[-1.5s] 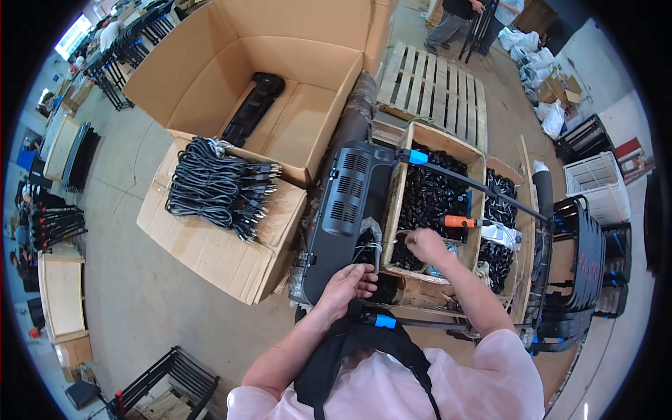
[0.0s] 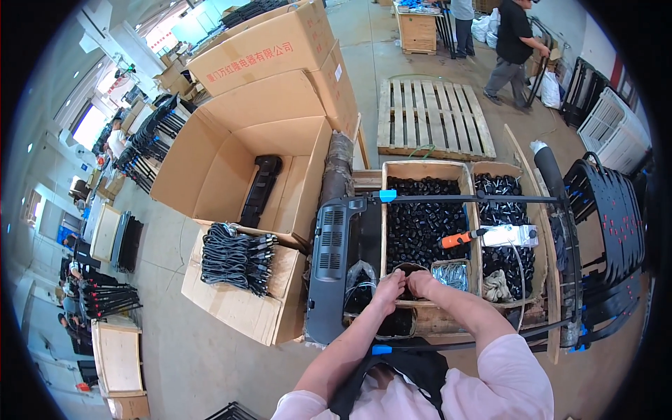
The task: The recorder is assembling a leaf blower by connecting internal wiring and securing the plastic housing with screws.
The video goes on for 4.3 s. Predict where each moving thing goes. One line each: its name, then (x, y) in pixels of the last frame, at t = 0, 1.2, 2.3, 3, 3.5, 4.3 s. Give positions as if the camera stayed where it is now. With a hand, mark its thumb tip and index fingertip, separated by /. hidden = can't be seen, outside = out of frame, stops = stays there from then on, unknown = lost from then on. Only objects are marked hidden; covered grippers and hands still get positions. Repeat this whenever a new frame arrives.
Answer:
orange electric screwdriver: (457, 239) (457, 239) (442, 261) (397, 267) (370, 250) (336, 207)
handful of small black screws: hidden (405, 286) (381, 284) (362, 276) (365, 276) (349, 278)
left hand: (398, 269)/(404, 273) (399, 270)/(407, 274) (377, 268)/(385, 267) (353, 259)/(361, 258) (355, 262)/(364, 261) (342, 262)/(350, 260)
right hand: (412, 291)/(411, 289) (449, 246)/(455, 243) (430, 264)/(439, 241) (386, 272)/(397, 247) (358, 256)/(368, 231) (323, 216)/(328, 197)

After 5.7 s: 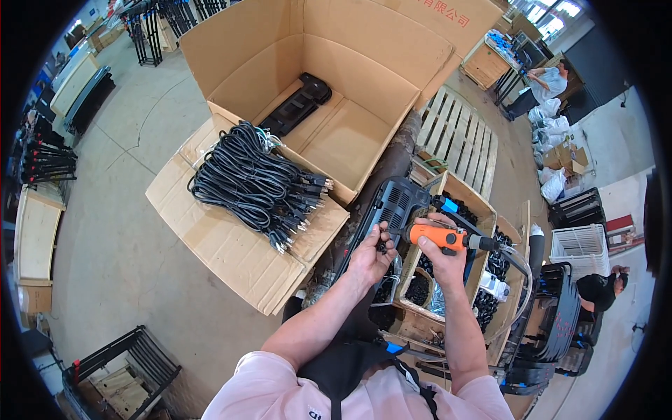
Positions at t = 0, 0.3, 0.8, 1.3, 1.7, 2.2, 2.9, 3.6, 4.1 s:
orange electric screwdriver: (437, 236) (426, 219) (410, 201) (416, 225) (428, 283) (421, 293) (392, 282) (392, 284) (401, 306)
handful of small black screws: (381, 245) (392, 258) (383, 268) (374, 278) (366, 286) (363, 294) (358, 301) (355, 307) (349, 307)
left hand: (373, 225)/(385, 227) (387, 241)/(397, 242) (387, 265)/(397, 266) (372, 269)/(382, 270) (357, 266)/(370, 266) (355, 274)/(368, 275) (365, 302)/(376, 304) (348, 290)/(359, 291) (341, 287)/(352, 289)
right hand: (421, 239)/(431, 216) (411, 222)/(423, 201) (393, 208)/(400, 193) (402, 232)/(410, 209) (413, 289)/(422, 262) (406, 301)/(416, 272) (375, 289)/(385, 261) (373, 292)/(381, 264) (383, 315)/(393, 286)

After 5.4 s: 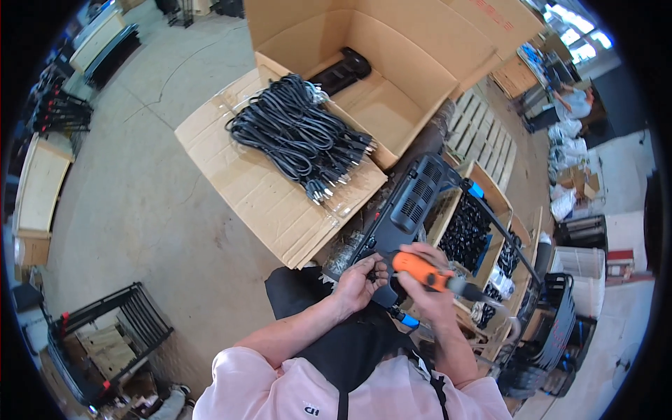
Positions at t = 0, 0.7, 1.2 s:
orange electric screwdriver: (422, 272) (425, 398) (419, 353)
left hand: (370, 259)/(383, 258) (449, 250)/(453, 251) (420, 326)/(406, 316)
right hand: (406, 277)/(419, 249) (420, 396)/(432, 388) (423, 350)/(422, 347)

